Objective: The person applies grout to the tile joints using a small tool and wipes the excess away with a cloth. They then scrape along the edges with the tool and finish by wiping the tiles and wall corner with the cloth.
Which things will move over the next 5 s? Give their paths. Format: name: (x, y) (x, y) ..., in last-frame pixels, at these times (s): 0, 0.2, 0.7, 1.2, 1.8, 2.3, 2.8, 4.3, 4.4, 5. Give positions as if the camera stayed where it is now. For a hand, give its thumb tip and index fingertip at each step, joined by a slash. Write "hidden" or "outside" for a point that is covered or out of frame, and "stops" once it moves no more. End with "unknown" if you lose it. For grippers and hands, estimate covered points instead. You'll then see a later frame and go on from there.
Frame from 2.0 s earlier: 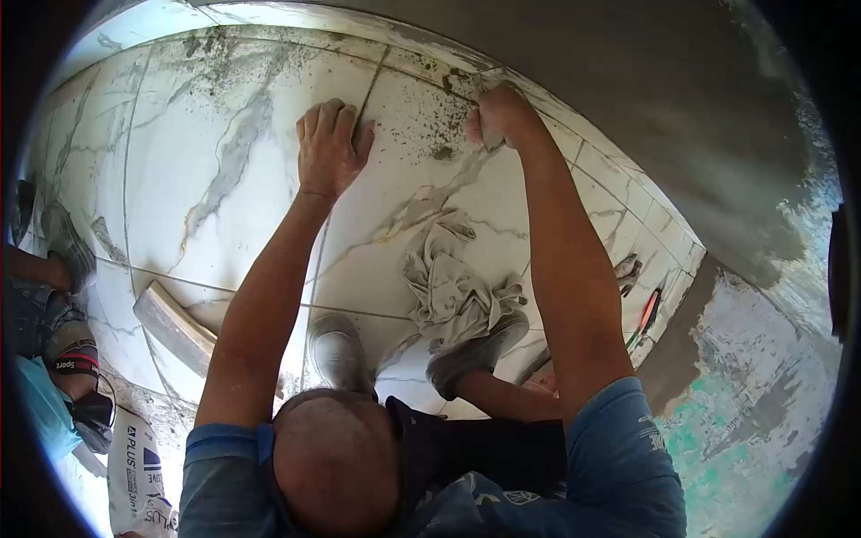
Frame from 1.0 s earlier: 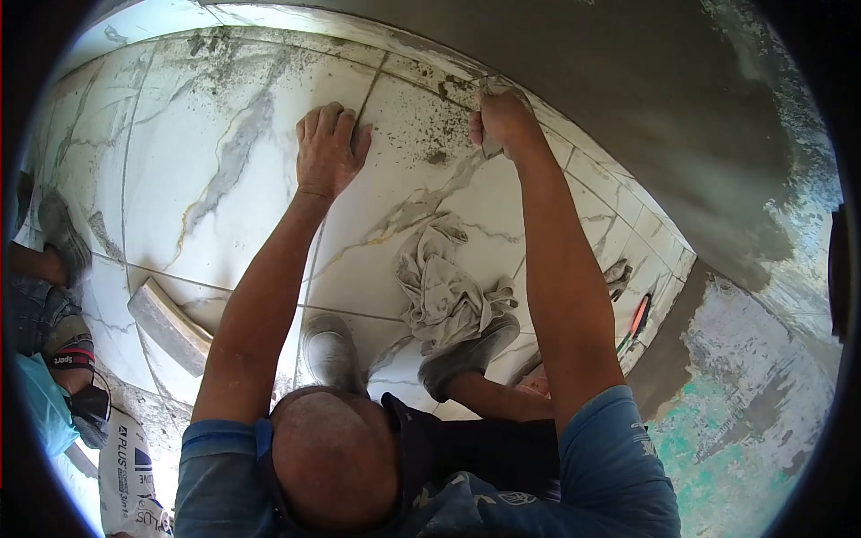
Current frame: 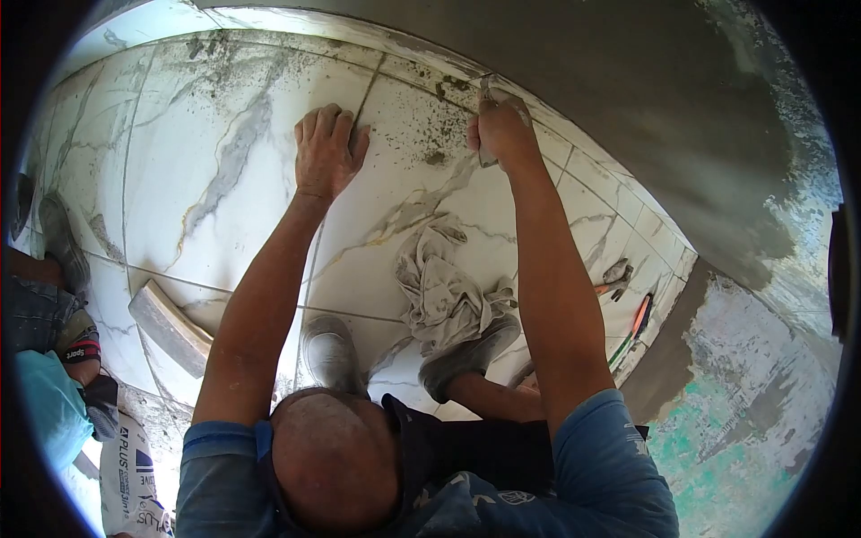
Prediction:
small metal scraper: (484, 118) (488, 118) (489, 121) (479, 120) (502, 146) (519, 174) (530, 145) (532, 111) (509, 99) (505, 96)
right hand: (486, 95)/(472, 107) (467, 121)/(466, 132) (470, 116)/(470, 120) (451, 115)/(451, 118) (507, 131)/(502, 127) (541, 185)/(543, 180) (531, 162)/(530, 162) (532, 121)/(537, 118) (520, 116)/(526, 114) (508, 107)/(514, 104)

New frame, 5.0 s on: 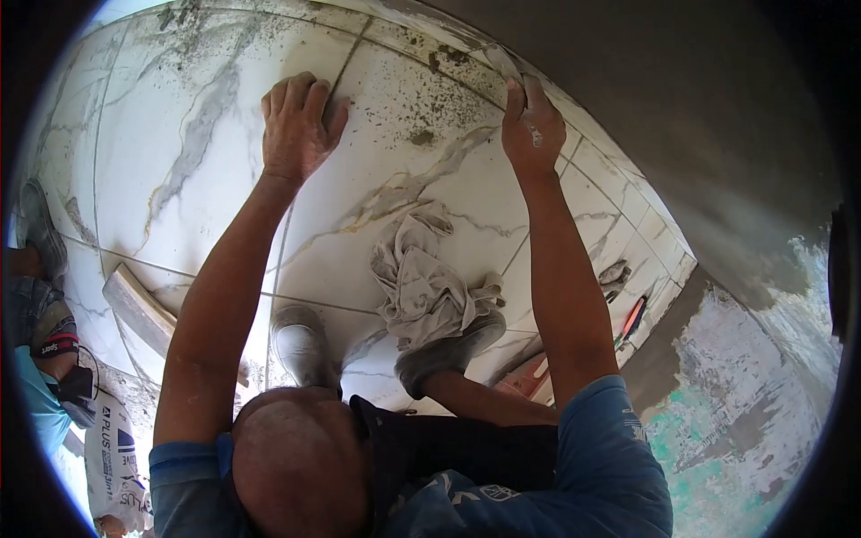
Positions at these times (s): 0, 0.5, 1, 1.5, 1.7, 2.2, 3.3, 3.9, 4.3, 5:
small metal scraper: (510, 73) (501, 68) (469, 54) (443, 39) (473, 56) (463, 47) (389, 15) (432, 38) (403, 28) (446, 53)
right hand: (513, 86)/(520, 83) (501, 82)/(510, 80) (470, 68)/(475, 70) (445, 62)/(454, 53) (476, 76)/(484, 70) (467, 68)/(475, 73) (398, 33)/(400, 33) (440, 59)/(442, 52) (419, 50)/(422, 43) (446, 68)/(451, 69)

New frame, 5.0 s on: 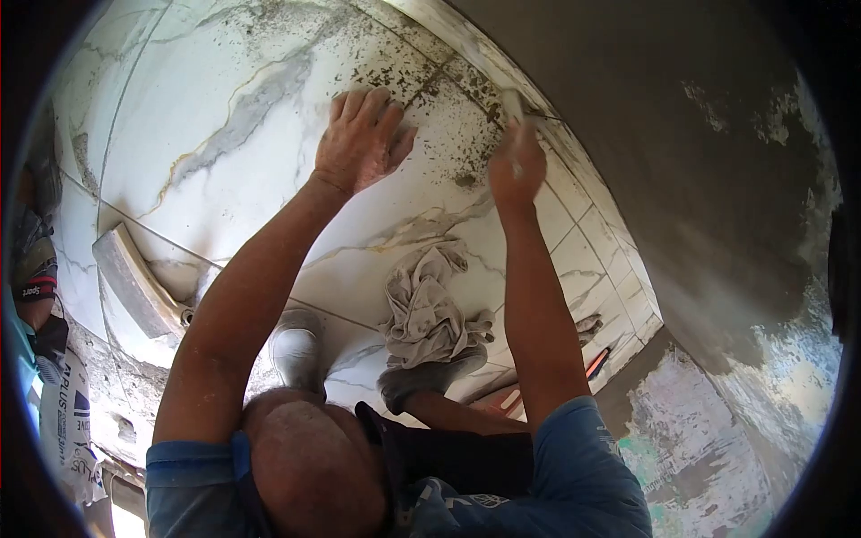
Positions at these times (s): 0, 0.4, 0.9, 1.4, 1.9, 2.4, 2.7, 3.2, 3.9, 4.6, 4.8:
small metal scraper: (514, 112) (550, 145) (546, 133) (565, 148) (564, 142) (567, 146) (561, 140) (563, 146) (471, 54) (395, 6) outside
right hand: (511, 126)/(512, 127) (544, 154)/(542, 152) (535, 138)/(538, 136) (555, 155)/(554, 167) (550, 150)/(549, 159) (557, 153)/(554, 161) (550, 145)/(548, 152) (549, 153)/(550, 163) (469, 70)/(474, 76) (429, 34)/(435, 46) outside

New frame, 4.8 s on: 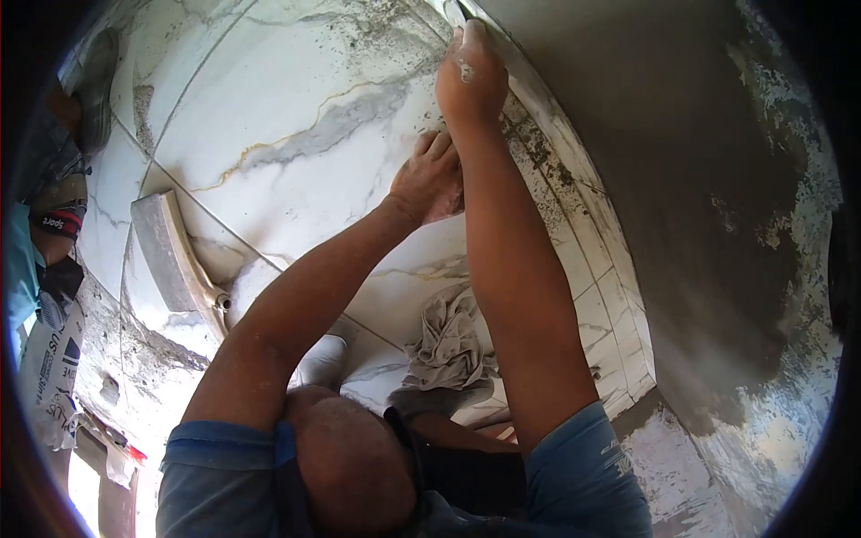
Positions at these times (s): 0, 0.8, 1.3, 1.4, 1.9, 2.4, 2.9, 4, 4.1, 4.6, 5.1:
small metal scraper: (457, 17) (509, 254) (597, 322) (620, 317) (619, 324) (552, 403) (556, 434) (535, 389) (549, 391) (627, 316) (635, 320)
crumpled off-white cloth: (448, 343) (448, 343) (448, 343) (448, 343) (448, 343) (448, 343) (465, 362) (503, 387) (484, 375) (536, 397) (536, 397)
left hand: (469, 182)/(469, 163) (477, 207)/(472, 175) (443, 187)/(445, 183) (420, 167)/(426, 154) (406, 174)/(403, 153) (469, 368)/(508, 356) (521, 367)/(517, 366) (458, 389)/(479, 380) (435, 381)/(451, 371) (491, 342)/(522, 323) (495, 332)/(534, 312)
right hand: (463, 43)/(467, 45) (490, 242)/(489, 222) (559, 288)/(561, 273) (587, 284)/(594, 271) (553, 254)/(585, 240) (525, 380)/(546, 378) (492, 361)/(490, 339) (534, 388)/(538, 387) (554, 388)/(558, 386) (630, 312)/(631, 309) (637, 315)/(640, 316)

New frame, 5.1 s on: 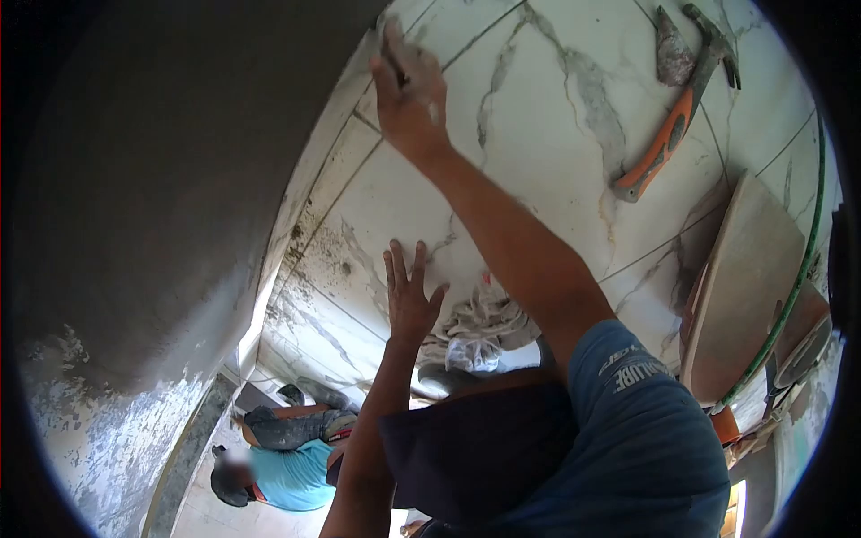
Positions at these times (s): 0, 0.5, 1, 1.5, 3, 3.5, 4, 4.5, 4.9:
small metal scraper: (390, 54) (392, 43) (393, 46) (416, 14) (487, 81) (468, 84) (407, 85) (412, 86) (417, 77)
right hand: (373, 62)/(390, 26) (376, 58)/(393, 23) (375, 59)/(392, 26) (403, 22)/outside (500, 84)/(507, 70) (458, 100)/(467, 88) (402, 88)/(390, 68) (398, 97)/(390, 66) (410, 75)/(418, 46)

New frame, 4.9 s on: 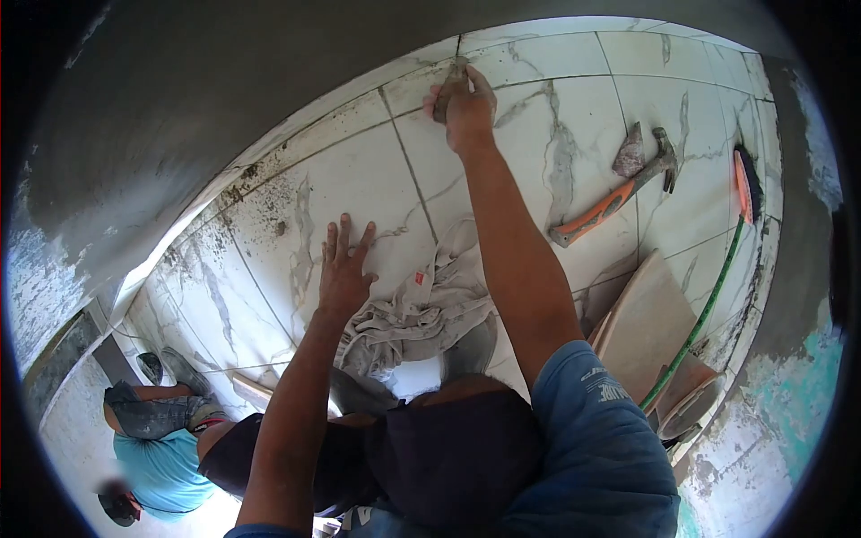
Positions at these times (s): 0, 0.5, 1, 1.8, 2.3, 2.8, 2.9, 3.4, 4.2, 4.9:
small metal scraper: (451, 89) (459, 87) (456, 80) (427, 105) (479, 84) (412, 103) (337, 142) (383, 120) stops
right hand: (452, 85)/(464, 68) (468, 77)/(465, 65) (461, 70)/(459, 59) (425, 107)/(431, 83) (481, 91)/(480, 66) (385, 120)/(412, 83) (334, 165)/(354, 116) (382, 129)/(387, 104) (390, 127)/(392, 104) (380, 121)/(380, 95)

